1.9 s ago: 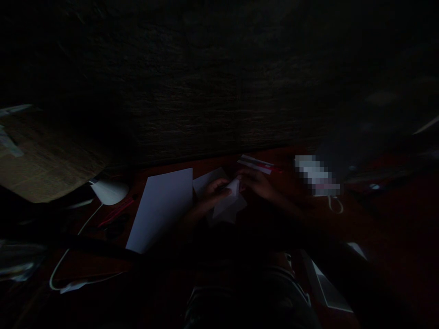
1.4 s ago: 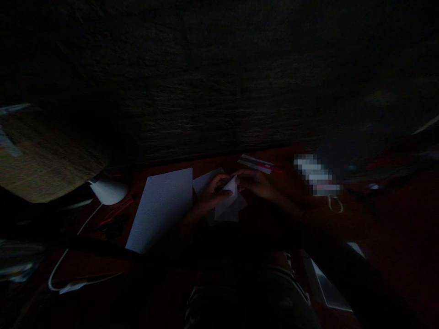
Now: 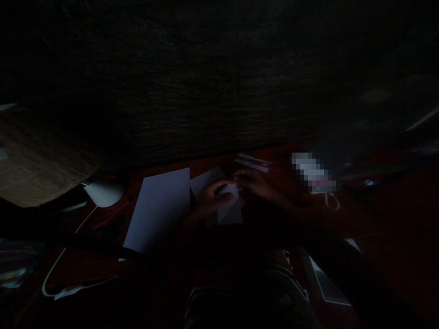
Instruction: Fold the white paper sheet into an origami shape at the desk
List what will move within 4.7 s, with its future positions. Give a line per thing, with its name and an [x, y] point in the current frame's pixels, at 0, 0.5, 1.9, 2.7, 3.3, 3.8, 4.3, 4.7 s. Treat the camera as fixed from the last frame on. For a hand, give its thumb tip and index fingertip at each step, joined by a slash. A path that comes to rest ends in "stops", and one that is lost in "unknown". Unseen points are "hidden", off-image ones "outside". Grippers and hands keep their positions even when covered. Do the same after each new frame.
creased white origami paper: [230, 204] [231, 203] [230, 201] [230, 199] [233, 196] [233, 196] [236, 190] [236, 190]
left hand: [235, 195]/[235, 185] [234, 194]/[230, 187] [230, 189]/[226, 188] [231, 188]/[227, 188] [229, 185]/[224, 193] stops
right hand: [232, 180]/[232, 180] [230, 180]/[231, 182] [230, 189]/[232, 192] [230, 193]/[234, 194] [233, 189]/[236, 189] [230, 187]/[235, 190] [234, 180]/[239, 183] [234, 180]/[241, 183]

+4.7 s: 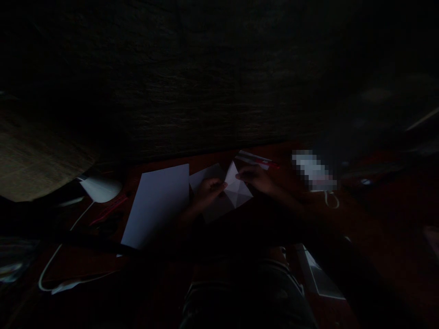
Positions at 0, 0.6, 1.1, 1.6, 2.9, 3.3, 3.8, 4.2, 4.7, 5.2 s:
creased white origami paper: [236, 186] [238, 201] [237, 202] [236, 203] [235, 201] [237, 196] [244, 193] stops
left hand: [230, 183]/[224, 191] [227, 181]/[221, 190] [224, 180]/[221, 184] [224, 180]/[220, 183] [222, 176]/[219, 182] [221, 178]/[220, 176] [228, 197]/[239, 192] [231, 200]/[241, 195] [232, 204]/[241, 196] [233, 208]/[241, 200]
right hand: [234, 177]/[241, 180] [231, 192]/[237, 193] [231, 193]/[238, 194] [230, 195]/[237, 195] [230, 193]/[236, 194] [232, 187]/[239, 190] [243, 184]/[241, 186] stops

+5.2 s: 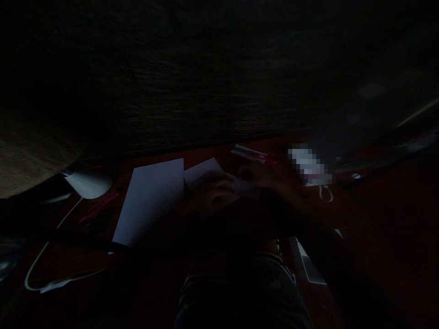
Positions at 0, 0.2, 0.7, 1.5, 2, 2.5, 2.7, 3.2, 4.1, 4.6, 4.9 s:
left hand: [229, 203]/[236, 195] [229, 207]/[237, 198] [228, 203]/[236, 190] [228, 200]/[234, 190] [228, 201]/[233, 189] [226, 192]/[230, 184] [225, 191]/[230, 183] [225, 191]/[229, 182] [226, 195]/[230, 188] [224, 189]/[230, 184] [223, 186]/[227, 177]
right hand: [242, 178]/[237, 180] [242, 178]/[237, 180] [242, 179]/[237, 181] [242, 179]/[237, 180] [241, 179]/[236, 179] [241, 180]/[229, 183] [239, 181]/[229, 183] [242, 188]/[233, 191] [244, 194]/[236, 198] stops

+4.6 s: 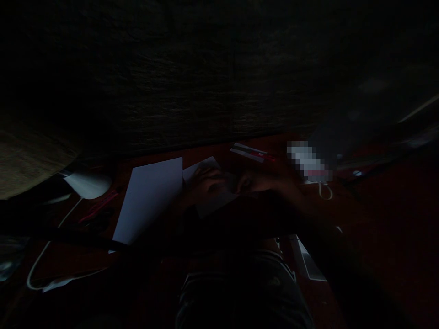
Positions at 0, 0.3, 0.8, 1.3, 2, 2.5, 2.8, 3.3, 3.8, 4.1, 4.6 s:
left hand: [223, 188]/[229, 183] [222, 185]/[226, 176] [224, 185]/[225, 173] [229, 193]/[231, 179] [229, 191]/[229, 188] [225, 185]/[224, 175] [225, 187]/[226, 173] stops

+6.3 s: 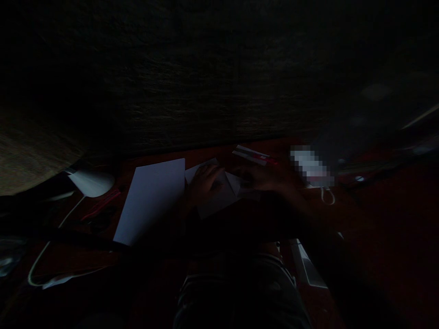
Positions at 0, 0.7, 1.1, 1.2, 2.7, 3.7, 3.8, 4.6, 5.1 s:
creased white origami paper: [240, 187] [239, 188] [233, 180] [232, 180] [232, 185] [235, 187] [234, 187] [234, 189] [230, 188]
left hand: [223, 185]/[225, 169] [221, 178]/[223, 178] [231, 187]/[220, 161] [229, 184]/[222, 163] [222, 176]/[221, 174] [220, 172]/[221, 172] [224, 176]/[220, 172] [216, 169]/[215, 182] [225, 180]/[220, 181]
right hand: [241, 187]/[230, 173] [235, 185]/[232, 182] [229, 178]/[233, 179] [228, 182]/[231, 180] [230, 181]/[226, 183] [232, 176]/[225, 176] [233, 178]/[224, 176] [231, 178]/[234, 182] [227, 178]/[231, 182]

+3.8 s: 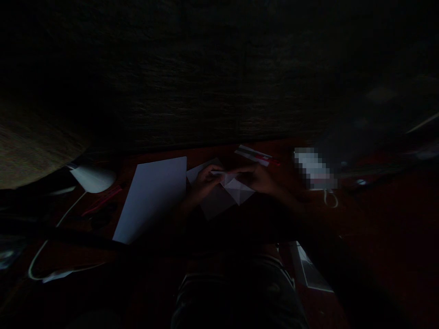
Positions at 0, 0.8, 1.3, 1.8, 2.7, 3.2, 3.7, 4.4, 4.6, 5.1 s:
creased white origami paper: [235, 186] [236, 188] [232, 188] [236, 188] [234, 183] [227, 189] [227, 174] stops
left hand: [226, 176]/[222, 171] [218, 168]/[217, 181] [227, 179]/[222, 180] [217, 166]/[218, 174] [224, 182]/[224, 170] [225, 177]/[221, 172] [221, 172]/[220, 170] [220, 172]/[220, 171] [220, 170]/[219, 175] [215, 166]/[217, 168]
right hand: [235, 178]/[226, 176] [233, 178]/[236, 182] [229, 178]/[233, 182] [232, 177]/[239, 182] [233, 171]/[236, 178] [229, 179]/[235, 186] [233, 168]/[236, 170] [236, 168]/[235, 170] [236, 167]/[236, 170] [239, 167]/[234, 166]

